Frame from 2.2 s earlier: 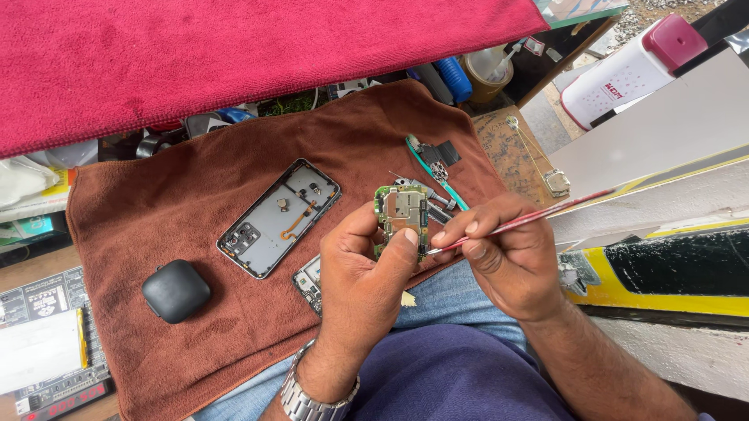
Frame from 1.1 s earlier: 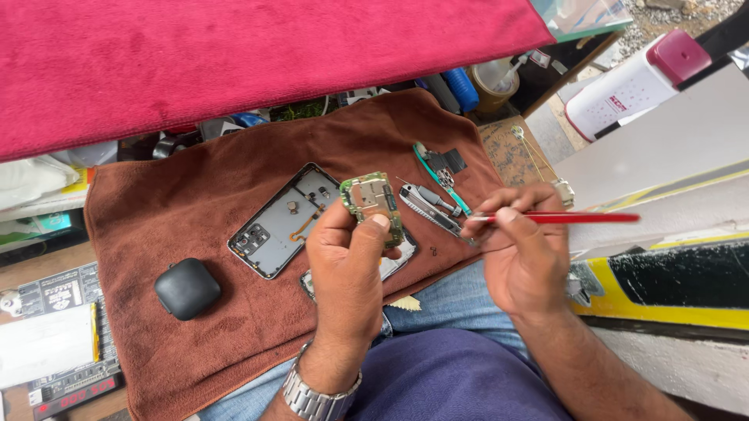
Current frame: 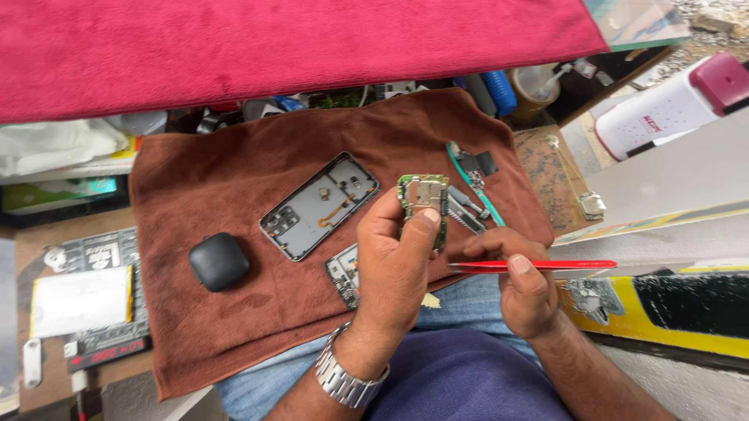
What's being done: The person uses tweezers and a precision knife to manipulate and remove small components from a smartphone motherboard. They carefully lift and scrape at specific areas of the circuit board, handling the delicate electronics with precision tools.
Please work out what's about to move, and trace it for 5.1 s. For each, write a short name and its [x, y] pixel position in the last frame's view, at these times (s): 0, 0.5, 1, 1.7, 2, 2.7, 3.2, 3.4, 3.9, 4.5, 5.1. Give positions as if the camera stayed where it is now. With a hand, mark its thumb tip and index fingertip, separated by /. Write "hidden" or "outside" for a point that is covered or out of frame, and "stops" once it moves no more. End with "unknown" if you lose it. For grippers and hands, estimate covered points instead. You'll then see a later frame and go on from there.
green smartphone motherboard: [423, 207] [443, 215] [462, 223] [467, 224] [466, 225] [462, 223] [466, 221] [472, 223] [438, 195] [418, 204] [425, 205]
red tweezers: [534, 265] [583, 247] [590, 269] [595, 272] [593, 272] [566, 236] [560, 250] [565, 251] [540, 280] [594, 245] [589, 239]
left hand: [432, 213]/[443, 205] [458, 228]/[461, 217] [476, 236]/[480, 222] [477, 239]/[478, 227] [477, 238]/[479, 227] [467, 239]/[480, 228] [463, 227]/[475, 223] [470, 230]/[481, 226] [444, 204]/[453, 200] [401, 205]/[425, 186] [411, 203]/[434, 189]
right hand: [514, 255]/[473, 251] [538, 241]/[551, 224] [536, 252]/[561, 234] [539, 250]/[558, 237] [536, 251]/[557, 234] [534, 243]/[537, 224] [520, 252]/[530, 240] [524, 254]/[533, 243] [508, 298]/[517, 282] [568, 239]/[569, 229] [573, 227]/[538, 209]

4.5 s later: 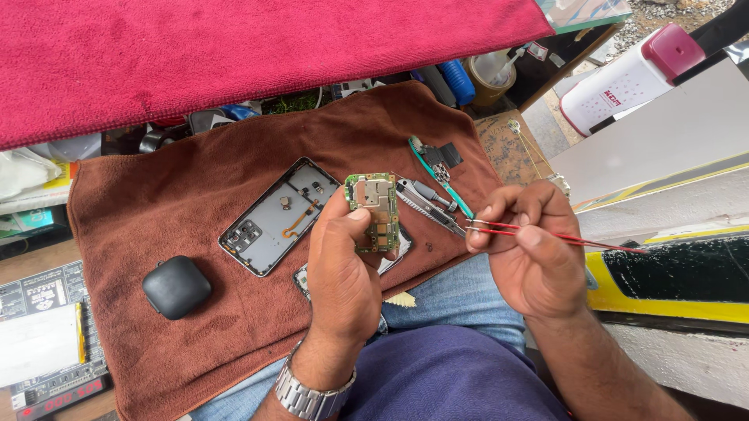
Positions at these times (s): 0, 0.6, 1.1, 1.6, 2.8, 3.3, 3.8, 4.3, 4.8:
green smartphone motherboard: [373, 212] [381, 211] [382, 212] [385, 212] [382, 200] [291, 187] [301, 195] stops
red tweezers: [552, 236] [546, 231] [537, 233] [545, 225] [491, 213] [409, 192] [423, 196] [422, 198] [401, 170]
left hand: [355, 214]/[379, 191] [366, 211]/[389, 194] [381, 210]/[395, 199] [393, 212]/[392, 193] [408, 225]/[416, 203] [308, 203]/[317, 162] [320, 208]/[325, 173] stops
right hand: [527, 232]/[528, 221] [529, 220]/[495, 204] [546, 227]/[508, 223] [535, 228]/[501, 196] [442, 213]/[444, 208] [396, 201]/[397, 198] [410, 211]/[412, 204] [411, 219]/[413, 216] [383, 190]/[394, 191]

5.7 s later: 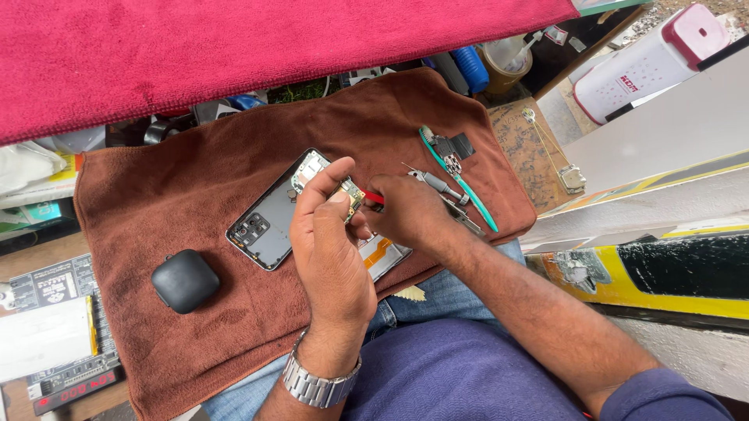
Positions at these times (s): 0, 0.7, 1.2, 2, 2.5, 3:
green smartphone motherboard: [326, 186] [357, 182] [395, 210] [407, 222] [407, 225] [424, 221]
red tweezers: [374, 199] [466, 174] [570, 247] [577, 266] [574, 263] [587, 232]
left hand: [336, 196]/[351, 164] [374, 204]/[313, 147] [415, 220]/[355, 178] [440, 236]/[371, 181] [442, 237]/[376, 187] [457, 238]/[395, 182]
right hand: [364, 216]/[378, 203] [464, 146]/[431, 169] [503, 243]/[519, 234] [508, 258]/[528, 251] [504, 255]/[523, 249] [527, 247]/[541, 228]

